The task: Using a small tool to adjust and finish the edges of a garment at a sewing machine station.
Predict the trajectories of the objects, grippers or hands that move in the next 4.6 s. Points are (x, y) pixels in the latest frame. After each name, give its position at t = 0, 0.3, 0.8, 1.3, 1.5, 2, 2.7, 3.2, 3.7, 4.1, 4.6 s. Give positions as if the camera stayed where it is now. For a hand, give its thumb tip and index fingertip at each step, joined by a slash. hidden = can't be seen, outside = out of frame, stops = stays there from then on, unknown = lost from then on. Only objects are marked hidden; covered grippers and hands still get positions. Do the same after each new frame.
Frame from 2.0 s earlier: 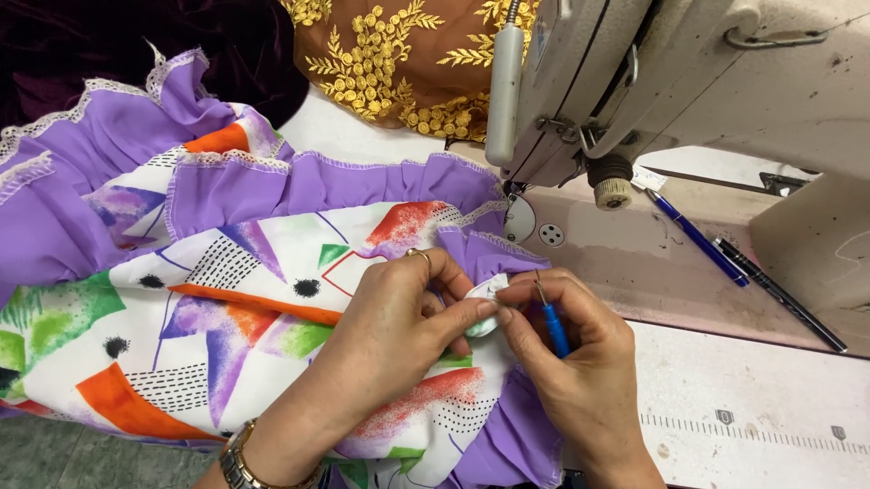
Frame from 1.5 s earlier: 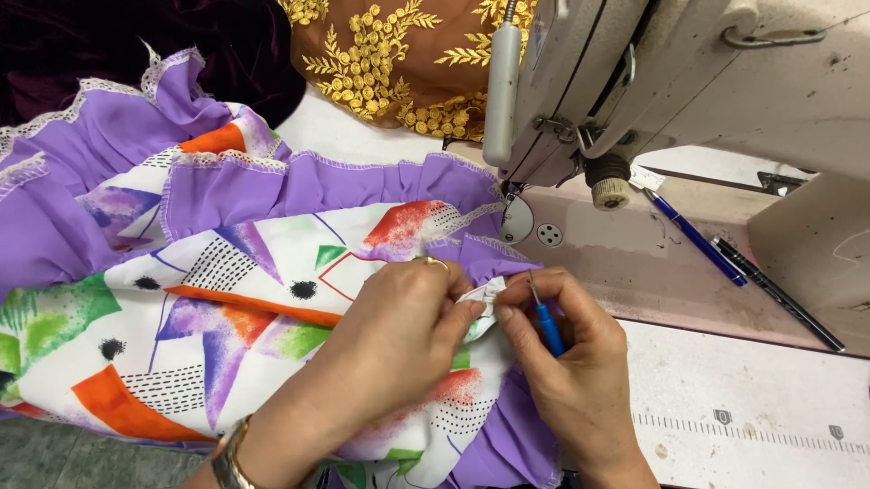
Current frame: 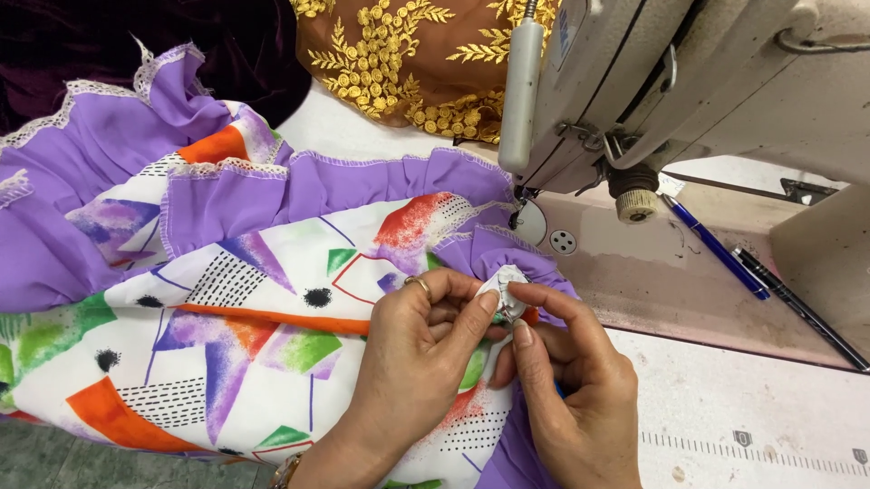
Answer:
blue seam ripper: (522, 327) (524, 328) (550, 341) (575, 355) (572, 349) (576, 343) (566, 348) (564, 346) (534, 323) (555, 386) (552, 381)
left hand: (495, 296)/(495, 307) (501, 301)/(499, 312) (512, 318)/(513, 323) (501, 301)/(498, 315) (503, 304)/(498, 316) (506, 307)/(497, 319) (519, 314)/(505, 318) (509, 307)/(493, 327) (502, 290)/(492, 311) (492, 294)/(491, 304) (493, 295)/(493, 309)
right hand: (515, 332)/(510, 289) (518, 329)/(515, 295) (523, 312)/(527, 315) (529, 322)/(536, 331) (518, 324)/(529, 322) (535, 320)/(535, 325) (526, 325)/(530, 333) (524, 317)/(529, 317) (537, 334)/(521, 296) (516, 330)/(512, 286) (509, 329)/(512, 290)

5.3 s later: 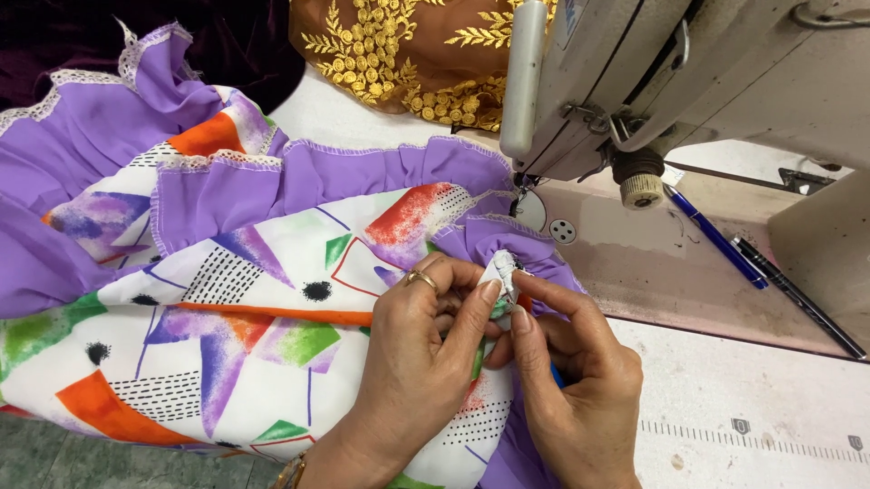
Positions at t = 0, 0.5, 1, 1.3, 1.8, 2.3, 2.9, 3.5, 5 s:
blue seam ripper: (556, 375) (556, 373) (558, 361) (559, 355) (561, 344) (563, 330) (562, 334) hidden (559, 376)
left hand: (495, 285)/(495, 300) (497, 287)/(498, 301) (509, 298)/(505, 316) (510, 302)/(509, 320) (503, 291)/(497, 309) (502, 295)/(493, 313) (519, 303)/(505, 308) (503, 283)/(486, 309) (500, 289)/(492, 306)
right hand: (513, 317)/(515, 281) (516, 315)/(515, 282) (518, 313)/(528, 304) (523, 307)/(534, 316) (521, 312)/(528, 311) (527, 307)/(535, 305) (527, 312)/(527, 315) (536, 325)/(513, 289) (516, 317)/(515, 286)

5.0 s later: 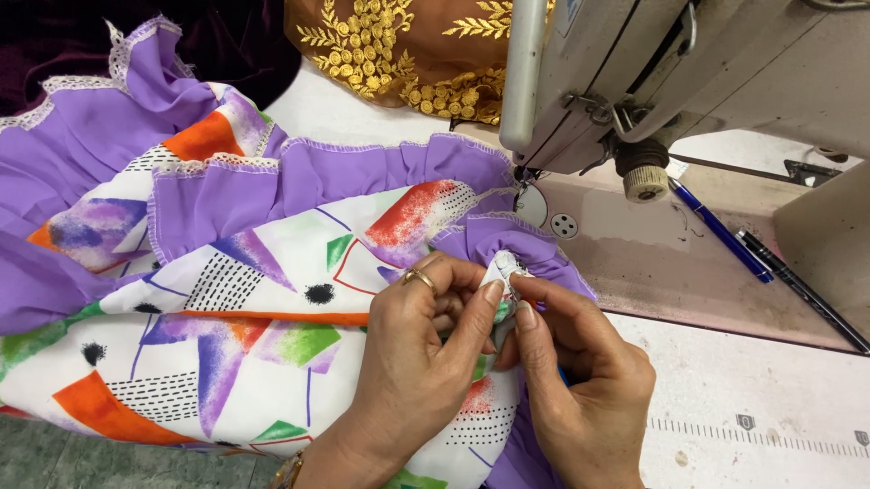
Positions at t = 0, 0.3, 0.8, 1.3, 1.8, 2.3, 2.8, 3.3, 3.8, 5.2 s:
blue seam ripper: (561, 374) (563, 374) (565, 355) (567, 338) (563, 333) (565, 336) (562, 353) (558, 373) (557, 374) hidden
left hand: (502, 286)/(494, 304) (502, 291)/(497, 303) (527, 311)/(520, 320) (509, 291)/(503, 303) (507, 299)/(498, 310) (520, 304)/(507, 304) (502, 283)/(490, 302) (497, 281)/(491, 294) (496, 284)/(491, 296) (501, 289)/(496, 307)
right hand: (518, 314)/(517, 283) (520, 314)/(517, 291) (547, 294)/(550, 320) (523, 312)/(541, 298) (531, 310)/(542, 302) (528, 314)/(532, 310) (539, 324)/(529, 299) (514, 318)/(507, 281) (513, 316)/(508, 283) (517, 315)/(514, 297)

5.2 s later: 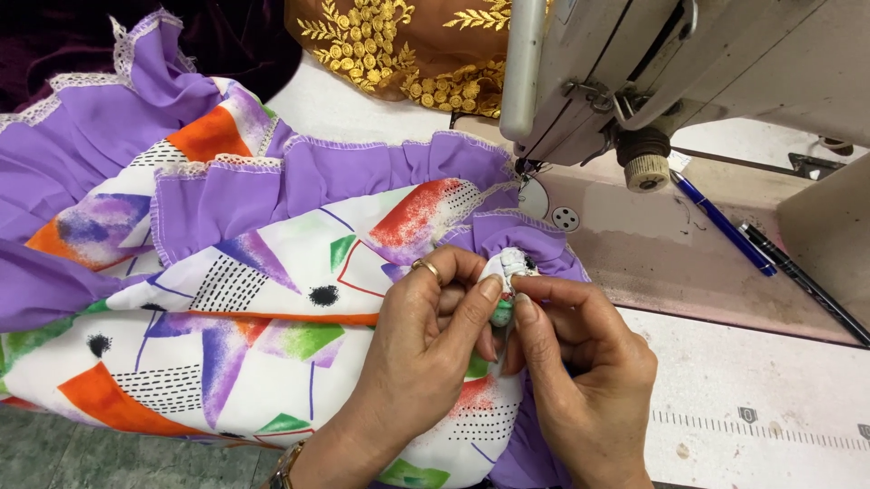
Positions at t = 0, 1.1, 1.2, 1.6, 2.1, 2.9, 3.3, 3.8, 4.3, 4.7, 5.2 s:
right hand: (517, 306)/(514, 289) (531, 294)/(532, 300) (527, 299)/(530, 302) (528, 308)/(536, 299) (533, 302)/(535, 302) (547, 305)/(547, 280) (519, 308)/(511, 274) (515, 313)/(508, 278) (518, 310)/(512, 280) (518, 303)/(521, 295) (522, 306)/(521, 291)

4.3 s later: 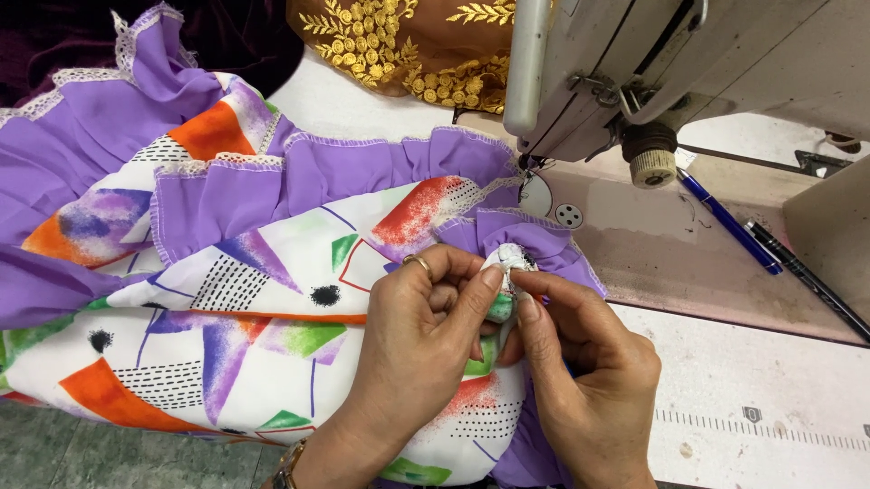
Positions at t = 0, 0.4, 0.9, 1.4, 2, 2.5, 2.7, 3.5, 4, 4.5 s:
left hand: (497, 273)/(492, 292) (507, 284)/(504, 302) (499, 276)/(500, 290) (502, 279)/(500, 294) (505, 283)/(502, 300) (511, 288)/(506, 301) (508, 289)/(502, 303) (504, 283)/(494, 311) (505, 288)/(494, 318) (525, 306)/(503, 337)
right hand: (521, 307)/(515, 277) (520, 301)/(524, 292) (525, 303)/(524, 289) (525, 301)/(526, 291) (531, 297)/(529, 290) (534, 293)/(533, 290) (533, 296)/(535, 290) (530, 300)/(527, 299) (530, 298)/(526, 304) (547, 273)/(549, 323)

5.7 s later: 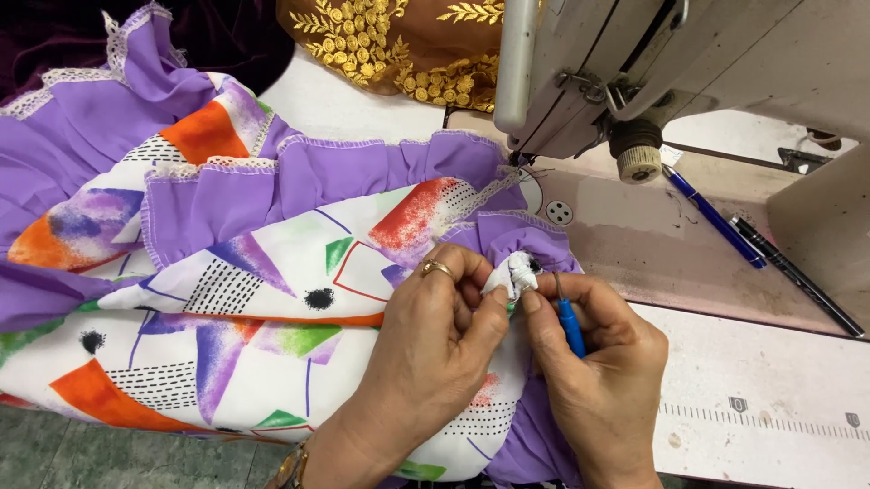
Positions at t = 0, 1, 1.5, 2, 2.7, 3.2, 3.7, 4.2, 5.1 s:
blue seam ripper: (570, 325) (552, 360) (550, 360) (554, 360) (554, 341) (554, 328) (564, 325) (558, 322) hidden
left hand: (502, 290)/(487, 301) (489, 267)/(476, 288) (488, 269)/(477, 286) (490, 277)/(482, 290) (511, 298)/(500, 313) (501, 284)/(488, 298) (501, 286)/(489, 304) (509, 291)/(485, 302) (488, 277)/(478, 286)
right hand: (530, 299)/(532, 293) (506, 310)/(503, 281) (504, 309)/(503, 284) (508, 308)/(508, 291) (517, 295)/(522, 307) (510, 303)/(519, 292) (527, 299)/(528, 294) (523, 298)/(522, 296) (516, 307)/(503, 274)

